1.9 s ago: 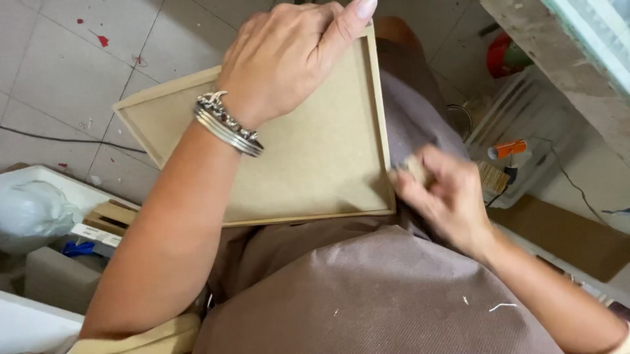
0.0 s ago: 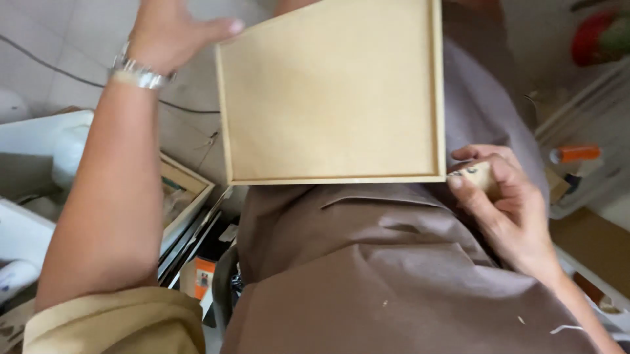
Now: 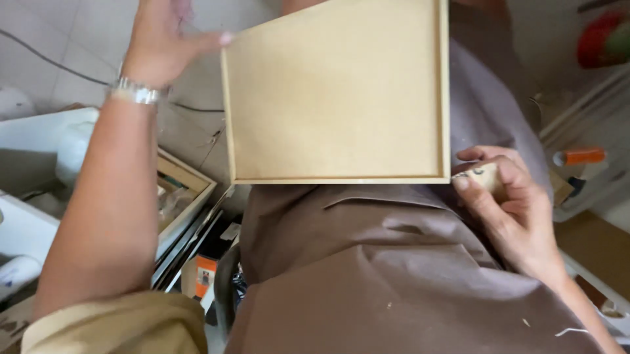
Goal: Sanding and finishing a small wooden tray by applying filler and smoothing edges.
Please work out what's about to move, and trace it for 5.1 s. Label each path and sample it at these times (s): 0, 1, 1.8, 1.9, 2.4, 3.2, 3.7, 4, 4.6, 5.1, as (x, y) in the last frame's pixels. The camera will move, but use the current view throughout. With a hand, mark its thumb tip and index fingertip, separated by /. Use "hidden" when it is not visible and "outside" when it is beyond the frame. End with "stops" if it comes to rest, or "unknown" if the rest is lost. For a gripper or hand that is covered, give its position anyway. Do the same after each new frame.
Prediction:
wooden tray with round handle holes: (338, 96) (345, 75) (363, 96) (361, 96) (359, 102) (365, 101) (370, 104) (406, 106) (465, 145) (464, 113)
small folded piece of sandpaper: (479, 178) (486, 106) (558, 51) (570, 63) (524, 68) (424, 179) (428, 208) (549, 193) hidden hidden
left hand: (230, 36)/outside (234, 97)/(250, 93) (317, 189)/(296, 136) (316, 190)/(292, 141) (318, 191)/(295, 139) (329, 191)/(298, 149) (329, 168)/(306, 143) (365, 171)/(356, 164) (310, 185)/(369, 172) (371, 210)/(398, 165)
right hand: (462, 183)/(463, 180) (482, 112)/(468, 104) (541, 52)/(533, 57) (539, 64)/(542, 75) (505, 73)/(505, 82) (420, 182)/(432, 196) (417, 212)/(430, 230) (530, 185)/(531, 196) (594, 181)/(584, 184) (581, 130)/(578, 134)

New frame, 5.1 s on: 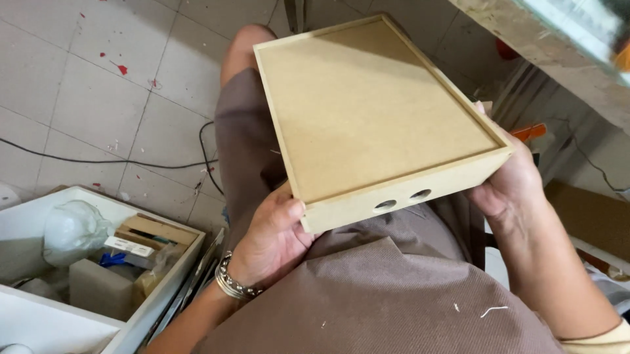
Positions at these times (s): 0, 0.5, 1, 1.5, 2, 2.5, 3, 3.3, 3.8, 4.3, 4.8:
wooden tray with round handle holes: (369, 118) (376, 108) (339, 81) (281, 87) (350, 131) (357, 130) (355, 119) (355, 116) (353, 116) (348, 119) (345, 121)
small folded piece of sandpaper: hidden hidden hidden hidden (481, 171) (433, 193) (434, 182) (453, 178) (433, 176) (435, 185) (429, 184)
left hand: (303, 210)/(326, 170) (346, 201)/(359, 186) (254, 188)/(268, 143) (227, 225)/(198, 151) (366, 217)/(393, 198) (386, 213)/(406, 198) (387, 213)/(403, 189) (390, 209)/(413, 190) (386, 207)/(410, 187) (392, 211)/(408, 184) (387, 213)/(402, 188)
right hand: (473, 112)/(470, 115) (470, 124)/(462, 120) (444, 124)/(433, 106) (347, 90)/(336, 77) (482, 179)/(493, 169) (430, 209)/(442, 188) (439, 198)/(439, 177) (463, 190)/(450, 182) (439, 188)/(442, 178) (447, 187)/(424, 183) (430, 206)/(427, 184)

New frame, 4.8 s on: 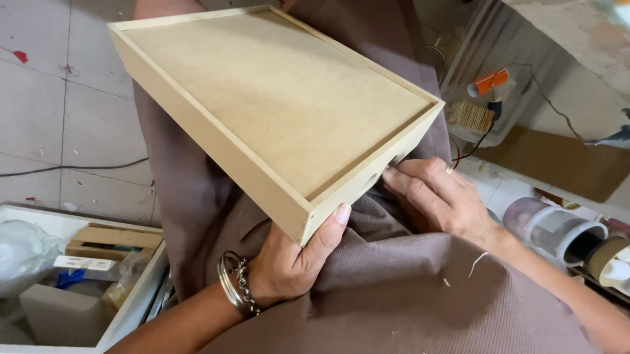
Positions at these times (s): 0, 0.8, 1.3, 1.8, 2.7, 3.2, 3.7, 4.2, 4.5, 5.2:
wooden tray with round handle holes: (278, 108) (279, 102) (279, 103) (278, 104) (278, 113) (275, 109) (280, 117) (270, 88) (289, 51) hidden
small folded piece of sandpaper: (391, 167) (392, 173) (393, 171) (397, 165) (386, 185) (385, 188) (385, 190) (389, 174) (383, 183) (357, 220)
left hand: (344, 215)/(358, 181) (345, 217)/(363, 193) (347, 218)/(362, 192) (346, 219)/(363, 190) (341, 215)/(364, 198) (338, 218)/(357, 202) (340, 219)/(359, 204) (354, 170)/(347, 157) (373, 139)/(342, 156) unknown
right hand: (394, 192)/(389, 168) (400, 179)/(387, 172) (399, 176)/(389, 172) (406, 166)/(391, 175) (395, 191)/(385, 184) (404, 198)/(383, 182) (395, 197)/(385, 191) (391, 200)/(380, 177) (400, 196)/(383, 181) (305, 239)/(360, 215)

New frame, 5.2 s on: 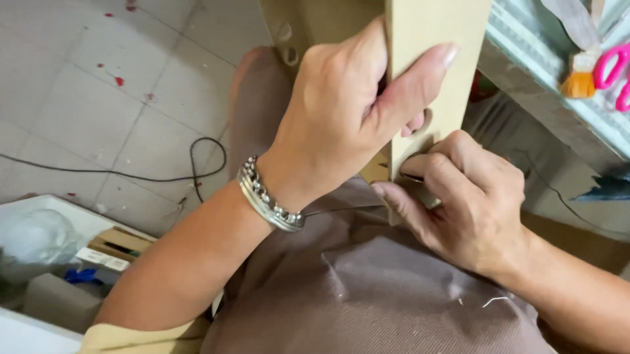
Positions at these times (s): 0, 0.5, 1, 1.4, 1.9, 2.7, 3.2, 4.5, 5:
wooden tray with round handle holes: (394, 39) (389, 88) (362, 84) (327, 68) (208, 133) (335, 186) (338, 180) (342, 180) (333, 175)
small folded piece of sandpaper: (411, 177) (418, 167) (416, 211) (391, 244) (382, 242) (376, 240) (377, 247) (397, 245) (424, 242)
left hand: (444, 68)/(418, 69) (405, 233)/(381, 152) (403, 244)/(394, 229) (392, 284)/(378, 257) (317, 313)/(305, 286) (367, 285)/(344, 287) (368, 283)/(352, 285) (370, 281)/(348, 286) (369, 277)/(347, 280)
right hand: (376, 186)/(412, 176) (387, 163)/(403, 168) (383, 197)/(405, 202) (335, 238)/(380, 232) (248, 266)/(336, 252) (422, 256)/(390, 243) (406, 264)/(395, 265) (444, 261)/(410, 243) (450, 254)/(435, 245)

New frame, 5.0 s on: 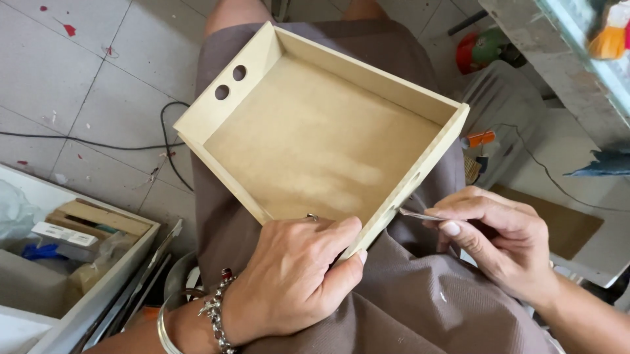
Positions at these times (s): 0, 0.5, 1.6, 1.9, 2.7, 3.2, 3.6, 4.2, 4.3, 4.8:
wooden tray with round handle holes: (320, 138) (316, 137) (313, 135) (314, 135) (266, 113) (130, 86) (165, 72) (165, 79) stops
small folded piece of sandpaper: (418, 214) (410, 212) (371, 212) (377, 200) (374, 193) hidden hidden hidden hidden hidden
left hand: (359, 253)/(334, 256) (357, 255)/(335, 256) (361, 251)/(370, 226) (363, 249)/(343, 253) (396, 248)/(337, 265) (364, 127)/(299, 162) (354, 111)/(292, 133) (349, 112)/(287, 138) (349, 112)/(288, 139) (350, 117)/(289, 144)
right hand: (446, 227)/(429, 217) (433, 222)/(428, 226) (420, 238)/(386, 218) (425, 236)/(391, 211) (416, 229)/(393, 208) (375, 184)/(350, 168) (350, 169)/(340, 177) (366, 162)/(341, 158) (355, 165)/(337, 158) (348, 174)/(339, 171)

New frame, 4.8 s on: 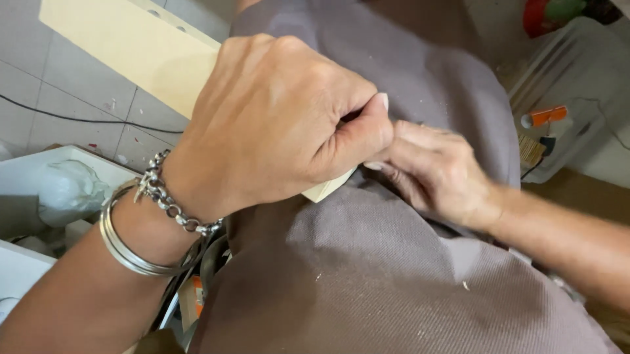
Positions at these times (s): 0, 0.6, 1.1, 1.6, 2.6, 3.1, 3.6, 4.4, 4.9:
wooden tray with round handle holes: (172, 67) (166, 60) (172, 68) (171, 73) (171, 80) (168, 76) (170, 73) (167, 71) (169, 64)
small folded piece of sandpaper: hidden hidden hidden hidden (379, 127) hidden hidden hidden (404, 159)
left hand: (376, 98)/(307, 131) (371, 90)/(305, 130) (372, 89)/(300, 126) (375, 103)/(311, 135) (362, 106)/(298, 144) (374, 103)/(314, 138) (386, 101)/(318, 136) (377, 110)/(321, 146) (379, 98)/(318, 133)
right hand: (376, 161)/(367, 157) (375, 149)/(369, 166) (392, 151)/(366, 139) (371, 162)/(366, 162) (385, 159)/(365, 149) (378, 158)/(369, 152) (377, 156)/(375, 174) (380, 156)/(378, 178) (437, 176)/(421, 159)

